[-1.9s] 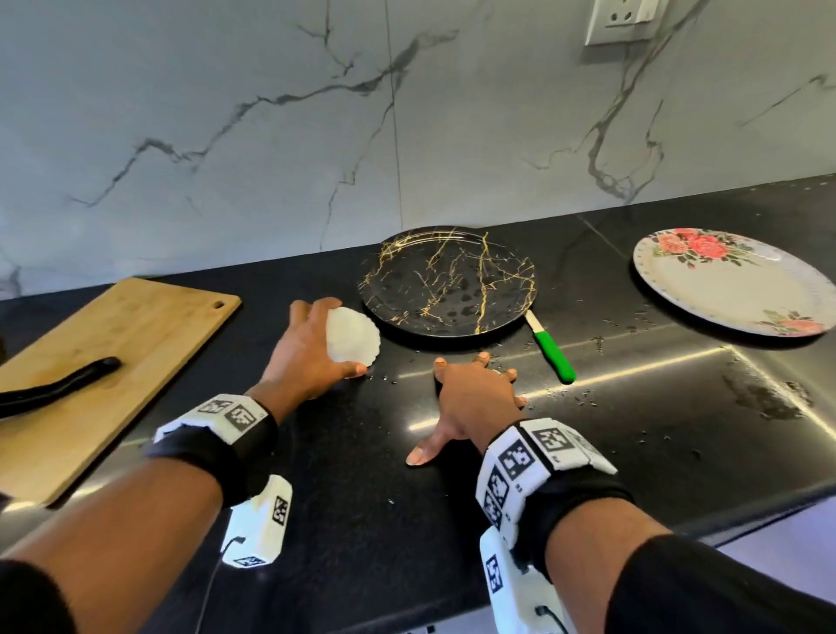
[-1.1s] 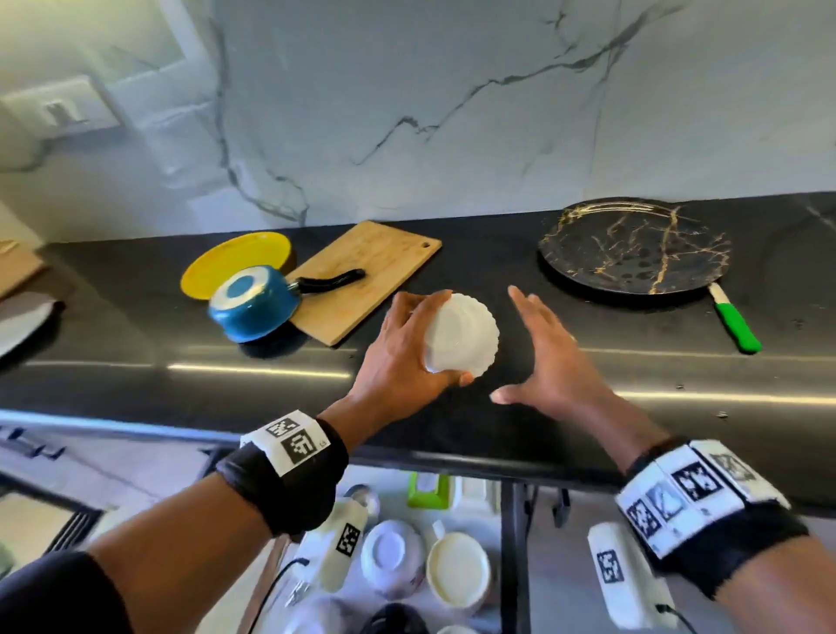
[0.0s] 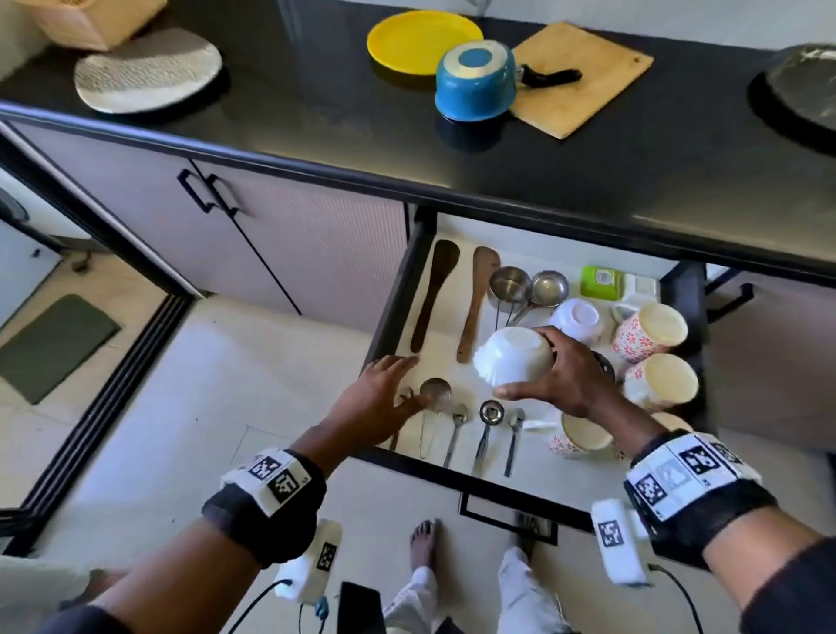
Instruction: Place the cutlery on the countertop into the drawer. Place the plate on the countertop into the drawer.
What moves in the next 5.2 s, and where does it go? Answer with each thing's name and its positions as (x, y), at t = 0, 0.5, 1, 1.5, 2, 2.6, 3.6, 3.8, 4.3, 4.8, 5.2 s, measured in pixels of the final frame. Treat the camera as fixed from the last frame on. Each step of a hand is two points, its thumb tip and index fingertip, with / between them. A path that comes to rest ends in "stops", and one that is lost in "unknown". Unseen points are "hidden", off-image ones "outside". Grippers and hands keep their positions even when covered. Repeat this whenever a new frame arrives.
small white scalloped bowl: (513, 358) (525, 372) (640, 489) (597, 469) (588, 468) (624, 484) (624, 484) (624, 484) hidden hidden hidden
shallow drawer with cups and utensils: (536, 366) (536, 366) (536, 366) (536, 366) (536, 366) (536, 366) (510, 367) (532, 359) (550, 288) (550, 257) (550, 257)
left hand: (433, 392)/(421, 349) (452, 438)/(444, 393) (482, 450)/(471, 418) (482, 452)/(467, 428) (483, 453)/(465, 437) (475, 446)/(469, 424) (512, 501)/(475, 410) (507, 456)/(477, 379) (530, 296)/(520, 232) (521, 234)/(548, 175) (517, 214)/(551, 189)
right hand: (496, 394)/(520, 341) (541, 403)/(521, 373) (635, 519)/(621, 483) (591, 516)/(592, 453) (600, 516)/(591, 445) (613, 461)/(624, 439) (627, 472)/(641, 446) (626, 436)/(641, 407) (635, 276)/(669, 236) (617, 243)/(663, 211) (549, 316)/(555, 285)

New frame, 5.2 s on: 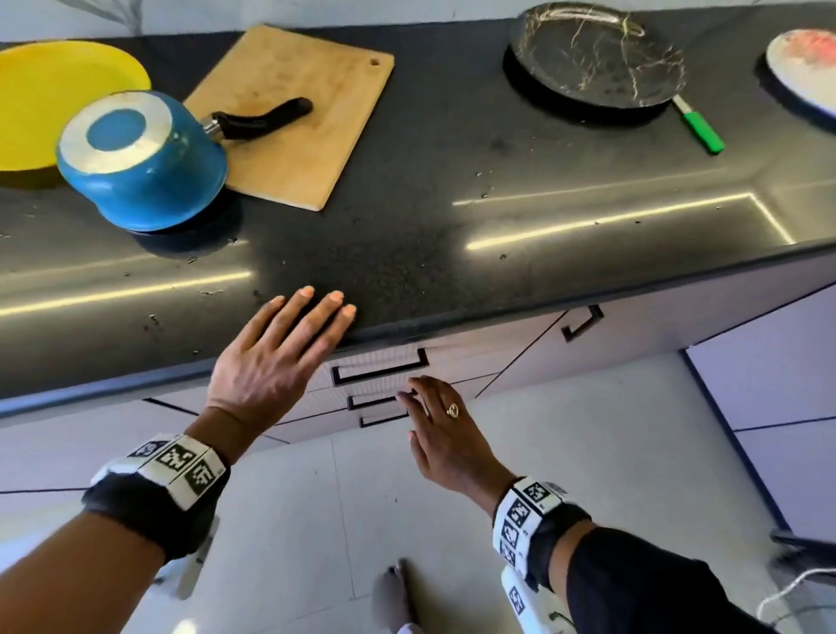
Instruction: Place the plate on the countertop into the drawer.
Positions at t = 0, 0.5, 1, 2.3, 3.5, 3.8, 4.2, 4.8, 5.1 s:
deep drawer with white interior: (372, 396) (378, 394) (403, 451) (416, 547) stops
grey and white pebble-patterned plate: outside outside outside outside outside outside outside (342, 521) (340, 476)
left hand: (306, 344)/(335, 300) (317, 344)/(349, 318) (322, 365)/(349, 319) outside outside outside outside (154, 549)/(192, 482) (209, 544)/(244, 477)
right hand: (414, 436)/(404, 392) (391, 423)/(390, 395) (423, 541)/(422, 510) outside outside outside outside (382, 578)/(399, 571) (370, 524)/(385, 519)

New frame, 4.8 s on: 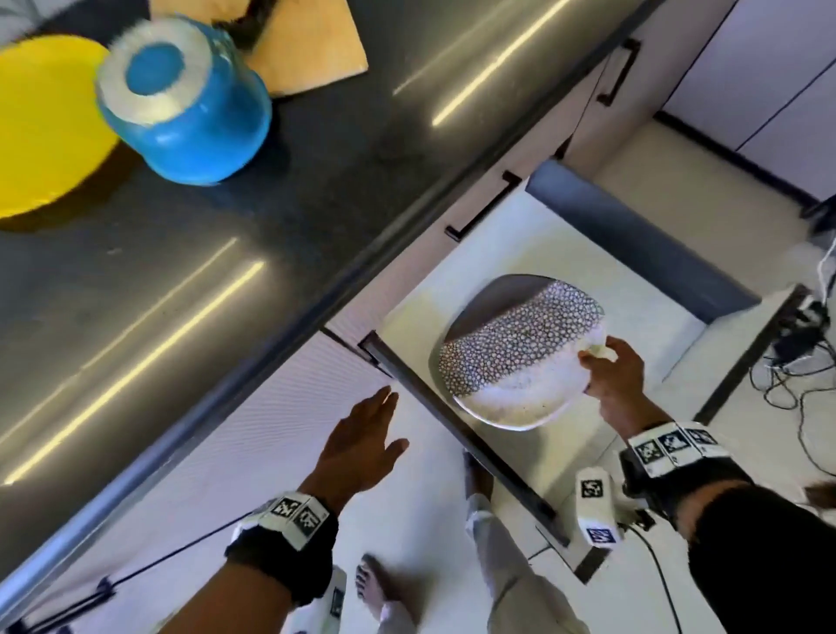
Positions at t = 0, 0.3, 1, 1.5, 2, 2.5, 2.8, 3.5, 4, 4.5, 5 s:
grey and white pebble-patterned plate: (521, 350) (480, 341) (463, 333) (428, 344) stops
yellow plate: (39, 124) (39, 124) (39, 124) (39, 124) (21, 125) outside (66, 142) (546, 359) (477, 331) stops
left hand: (407, 442)/(390, 391) (430, 433)/(416, 376) (443, 411)/(439, 377) (22, 172)/(23, 196) outside outside outside (441, 385)/(419, 350) (425, 375)/(415, 345) (469, 112)/(471, 78) (580, 235)/(570, 175)
right hand: (584, 362)/(594, 348) (531, 354)/(541, 343) (506, 327)/(512, 320) (108, 162)/(133, 161) (25, 168)/(22, 134) outside/(4, 44) (78, 46)/(85, 52) (617, 354)/(614, 365) (517, 366)/(529, 357) (595, 110)/(588, 147) (631, 193)/(636, 216)

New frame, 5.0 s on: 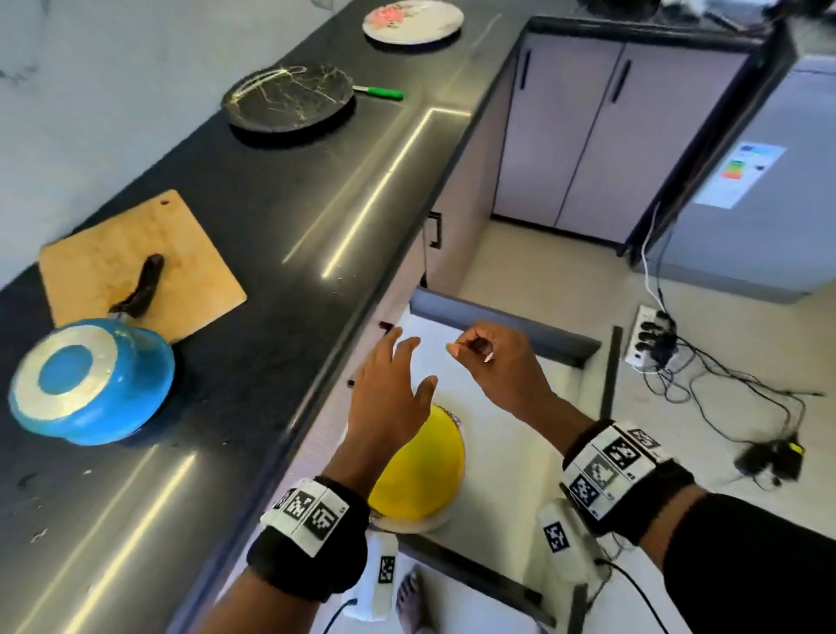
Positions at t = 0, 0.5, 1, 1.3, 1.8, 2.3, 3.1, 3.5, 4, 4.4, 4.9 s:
black plate with gold veins: (287, 98) (287, 98) (287, 98) (287, 98) (287, 98) (286, 96) (485, 304) (453, 427) (413, 447) (420, 421) (420, 421)
left hand: (429, 375)/(409, 335) (643, 384)/(619, 358) (609, 267)/(587, 248) (464, 174)/(442, 166) (410, 174)/(370, 166) (412, 173)/(369, 161) (456, 429)/(449, 424) (542, 519)/(491, 552) (535, 514)/(481, 533) (499, 430)/(455, 424) (483, 104)/(461, 90)
right hand: (445, 343)/(457, 353) (751, 343)/(735, 363) (689, 239)/(698, 239) (561, 154)/(569, 152) (381, 106)/(385, 102) (328, 86)/(324, 85) (503, 236)/(479, 238) (461, 381)/(451, 375) (439, 409)/(436, 402) (436, 376)/(429, 373) (487, 71)/(493, 70)

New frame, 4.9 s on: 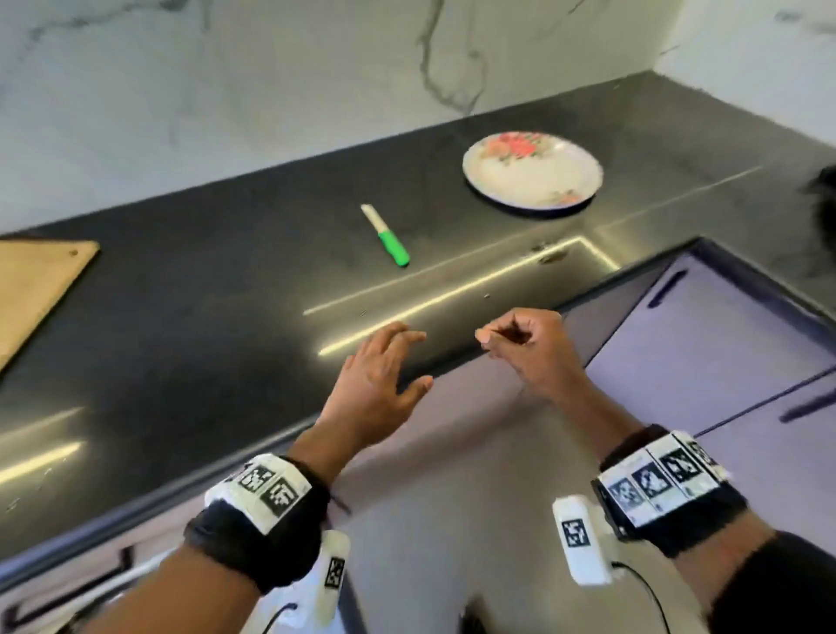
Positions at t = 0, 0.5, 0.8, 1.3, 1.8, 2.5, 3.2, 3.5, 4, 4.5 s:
white plate with pink roses: (532, 171) (532, 171) (532, 168) (503, 208) (292, 612) outside outside outside stops
left hand: (434, 377)/(426, 332) (483, 328)/(447, 283) (483, 318)/(448, 277) (466, 332)/(438, 286) outside outside outside outside outside outside
right hand: (478, 331)/(486, 337) (549, 210)/(554, 211) (539, 192)/(539, 198) (553, 243)/(553, 223) outside/(379, 579) outside outside outside outside outside

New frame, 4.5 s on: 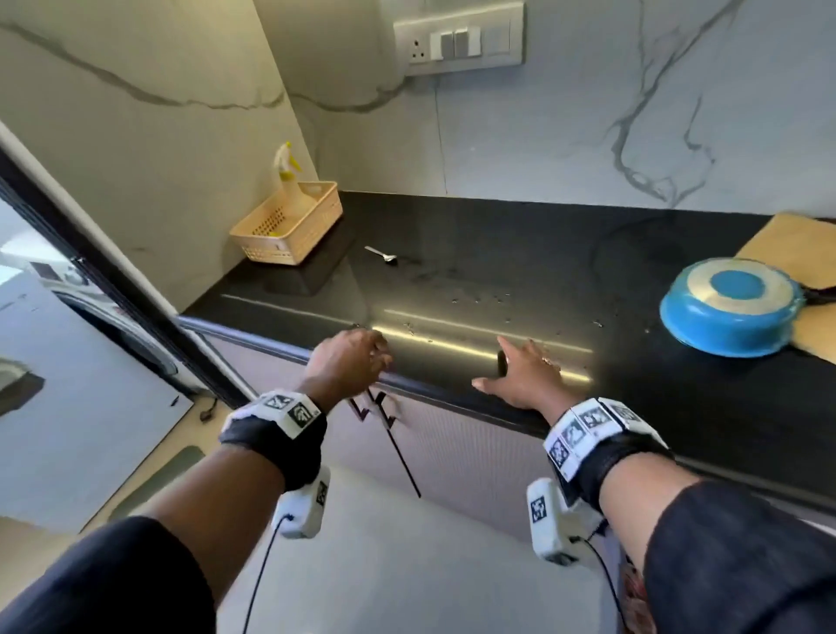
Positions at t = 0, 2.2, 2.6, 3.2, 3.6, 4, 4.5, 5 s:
small steel spoon: (381, 254) outside outside outside outside outside stops
blue saucepan with black handle: (731, 306) (731, 306) (731, 306) (731, 306) (731, 306) (721, 307) outside outside
left hand: (392, 362)/(389, 357) outside outside outside (742, 418)/(697, 390) (728, 400)/(675, 353) (745, 427)/(721, 385) outside
right hand: (475, 386)/(503, 341) outside outside outside outside (804, 314)/(789, 283) outside outside

